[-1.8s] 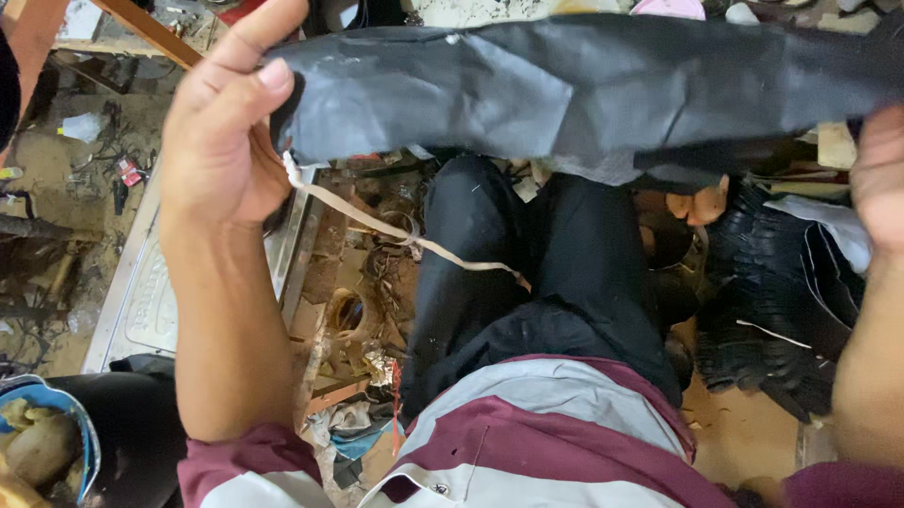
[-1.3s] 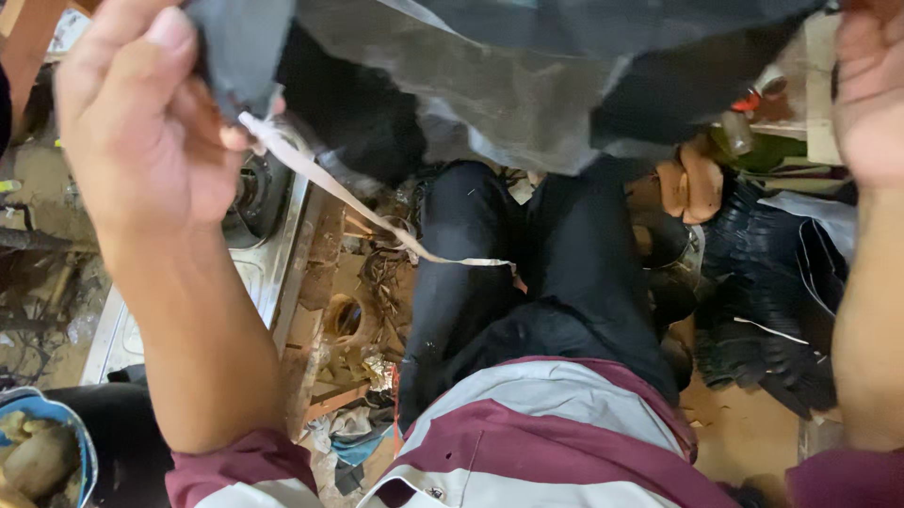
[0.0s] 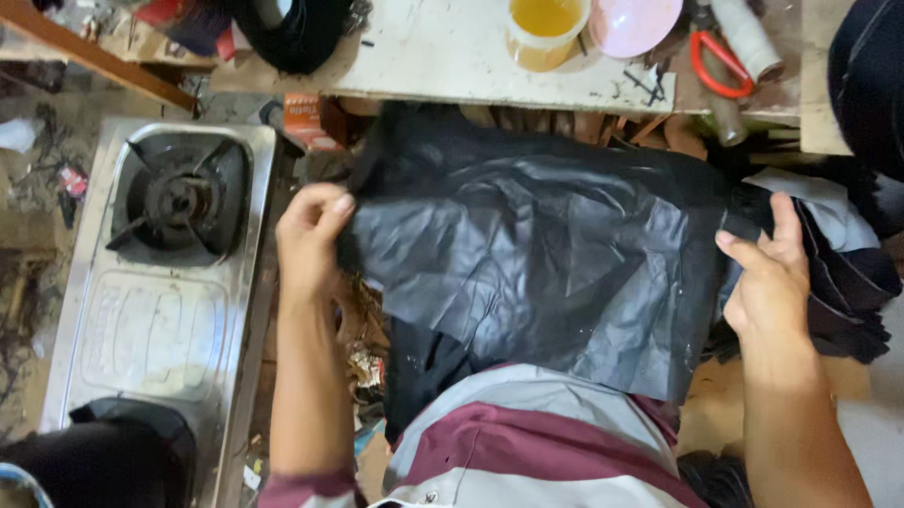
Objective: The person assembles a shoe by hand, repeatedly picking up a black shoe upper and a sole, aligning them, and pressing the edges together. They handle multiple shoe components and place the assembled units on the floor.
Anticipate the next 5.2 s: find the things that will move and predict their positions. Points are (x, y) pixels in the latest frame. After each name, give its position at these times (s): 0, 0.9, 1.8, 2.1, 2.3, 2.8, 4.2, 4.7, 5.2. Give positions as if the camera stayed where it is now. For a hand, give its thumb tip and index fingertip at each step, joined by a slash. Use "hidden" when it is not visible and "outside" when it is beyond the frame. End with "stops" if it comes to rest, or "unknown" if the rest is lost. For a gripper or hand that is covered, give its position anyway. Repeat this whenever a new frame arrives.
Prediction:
black leather-like sheet: (537, 254) (528, 252) (565, 281) (574, 244) (572, 200) (496, 181) (469, 112) stops
black shoe upper: hidden hidden hidden hidden hidden hidden (364, 200) (409, 187) (404, 208)
left hand: (352, 202)/(345, 196) (378, 294)/(342, 262) (370, 294)/(324, 258) (388, 287)/(342, 251) (410, 243)/(372, 203) (360, 208)/(341, 180) (411, 135)/(406, 126) (484, 158)/(479, 145) (496, 137)/(474, 133)
right hand: (714, 232)/(775, 173) (634, 266)/(657, 230) (609, 300)/(624, 281) (643, 287)/(662, 265) (585, 243)/(601, 199) (586, 165)/(604, 125) (528, 156)/(529, 123) (527, 139)/(532, 101) (523, 145)/(528, 95)

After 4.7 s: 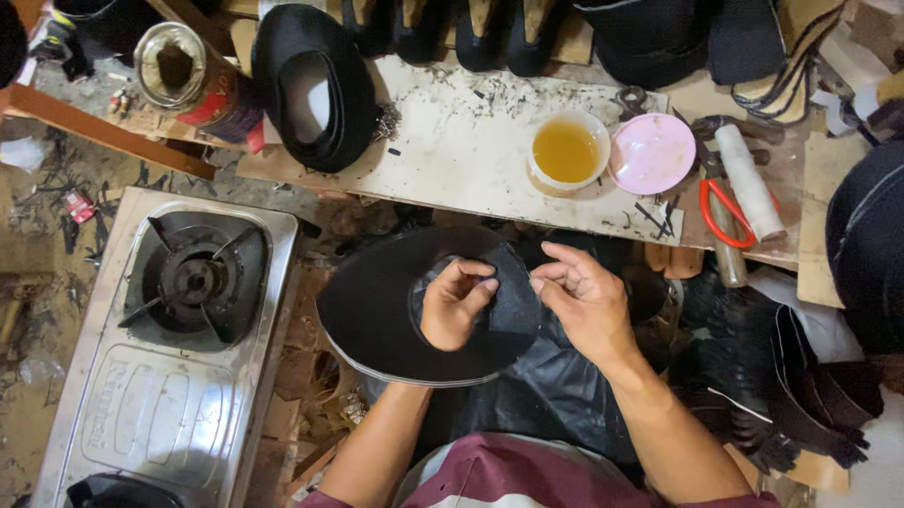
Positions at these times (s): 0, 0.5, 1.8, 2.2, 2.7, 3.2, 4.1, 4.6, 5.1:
black shoe upper: (421, 308) (417, 344) (406, 325) (408, 303) (419, 269) (444, 257) (436, 300) (419, 295) (414, 298)
left hand: (494, 286)/(491, 274) (510, 289)/(489, 278) (466, 289)/(466, 259) (464, 284)/(465, 255) (474, 270)/(485, 237) (481, 277)/(491, 240) (469, 290)/(484, 255) (449, 274)/(454, 234) (451, 263)/(459, 219)
right hand: (538, 284)/(544, 247) (533, 290)/(541, 243) (542, 202)/(564, 149) (551, 207)/(565, 162) (541, 282)/(504, 257) (548, 275)/(510, 248) (551, 289)/(508, 274) (550, 198)/(566, 146) (536, 267)/(517, 241)

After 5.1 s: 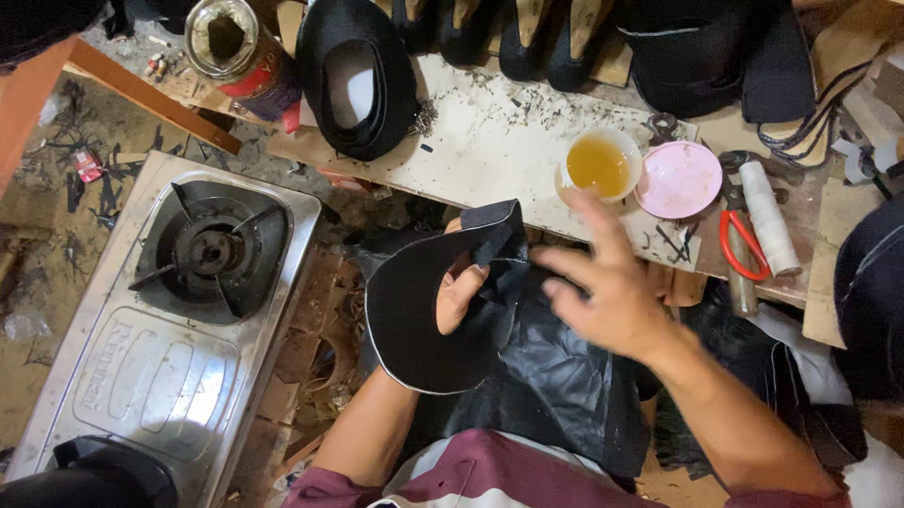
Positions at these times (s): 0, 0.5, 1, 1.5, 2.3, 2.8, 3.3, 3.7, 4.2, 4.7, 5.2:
black shoe upper: (441, 299) (478, 314) (464, 303) (451, 288) (470, 359) (417, 325) (442, 325) (482, 324) (468, 301) (436, 321) (477, 361)
left hand: (480, 269)/(493, 227) (503, 273)/(500, 227) (493, 261)/(501, 218) (496, 261)/(484, 228) (498, 292)/(500, 291) (480, 278)/(488, 276) (510, 289)/(521, 291) (511, 288)/(520, 264) (499, 279)/(501, 258) (500, 276)/(509, 273) (492, 263)/(503, 255)
right hand: (561, 282)/(546, 255) (547, 314)/(507, 297) (554, 305)/(515, 281) (526, 300)/(537, 248) (555, 246)/(578, 209) (582, 223)/(599, 215) (558, 291)/(533, 269) (573, 305)/(542, 290) (602, 230)/(599, 200) (540, 303)/(515, 272) (549, 309)/(525, 304)

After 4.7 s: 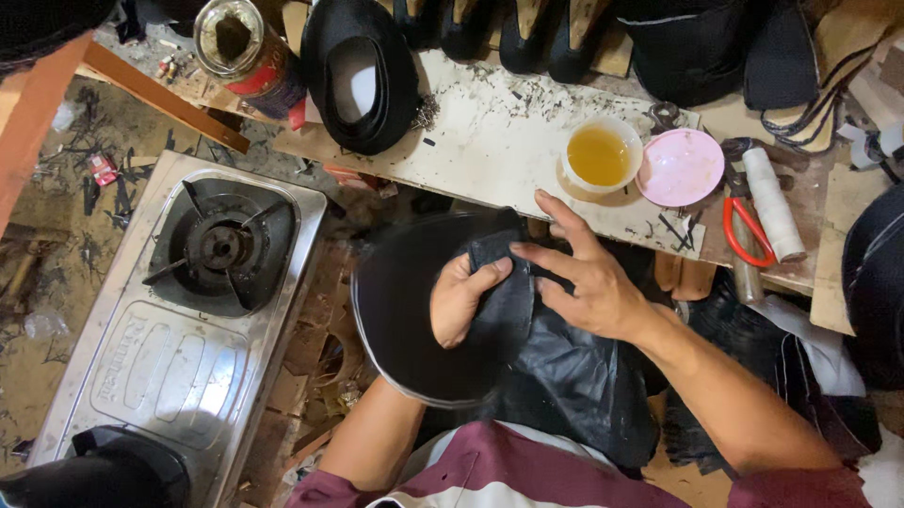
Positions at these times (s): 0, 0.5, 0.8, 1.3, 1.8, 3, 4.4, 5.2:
black shoe upper: (441, 308) (482, 347) (480, 327) (429, 332) (480, 336) (471, 306) (454, 307) (447, 303)
left hand: (503, 262)/(513, 259) (495, 250)/(506, 242) (466, 233)/(472, 220) (462, 234)/(467, 235) (479, 240)/(498, 241) (482, 241)/(496, 233) (486, 270)/(462, 294) (483, 260)/(497, 260)
right hand: (544, 288)/(518, 256) (553, 294)/(528, 288) (570, 270)/(546, 260) (588, 195)/(605, 173) (547, 287)/(518, 273) (561, 275)/(534, 251) (581, 213)/(598, 172) (566, 321)/(542, 311)

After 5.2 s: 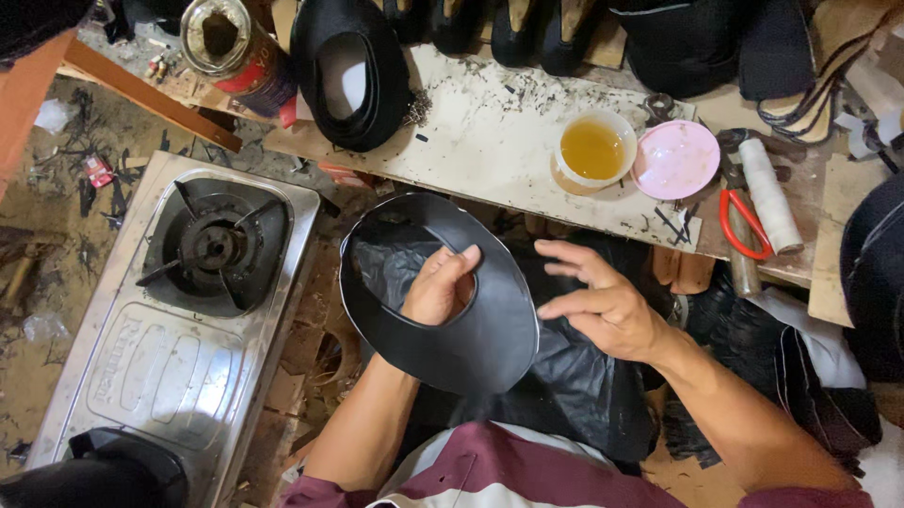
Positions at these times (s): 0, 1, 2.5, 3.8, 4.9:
black shoe upper: (441, 296) (447, 292) (431, 301) (457, 293) (475, 312)
left hand: (477, 253)/(490, 252) (495, 292)/(485, 294) (491, 294)/(509, 284) (465, 260)/(467, 256) (497, 274)/(511, 250)
right hand: (562, 313)/(537, 303) (558, 289)/(529, 276) (559, 281)/(538, 282) (581, 200)/(600, 151) (564, 289)/(539, 282)

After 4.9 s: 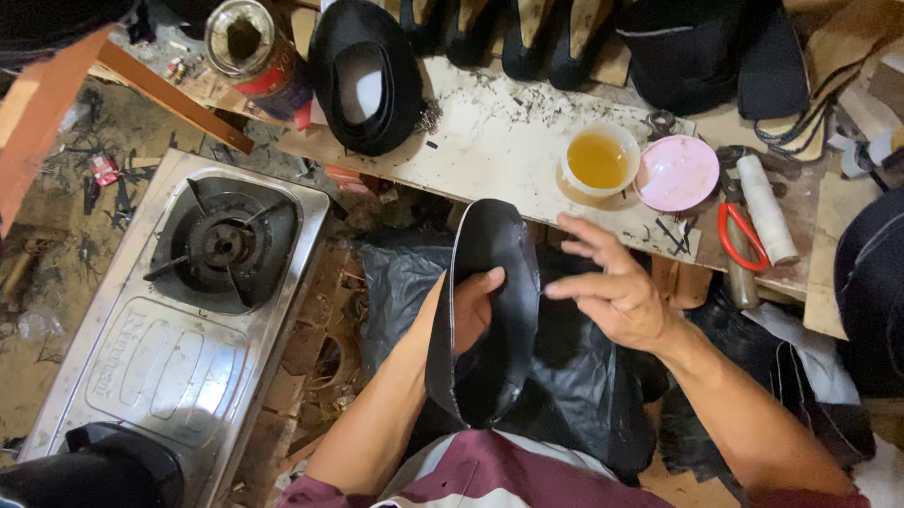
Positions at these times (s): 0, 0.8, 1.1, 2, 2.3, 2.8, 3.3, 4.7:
black shoe upper: (483, 313) (489, 300) (481, 292) (475, 270) (481, 274) (478, 289) (627, 402) outside
left hand: (505, 276)/(519, 253) (509, 275)/(515, 295) (503, 267)/(500, 297) (518, 277)/(517, 290) (516, 273)/(501, 297) (521, 268)/(523, 278) (558, 387)/(568, 373) (538, 386)/(544, 375)
right hand: (570, 292)/(547, 283) (555, 307)/(538, 282) (564, 309)/(540, 293) (556, 330)/(534, 318) (561, 342)/(549, 337) (532, 381)/(588, 316) outside/(785, 495) outside

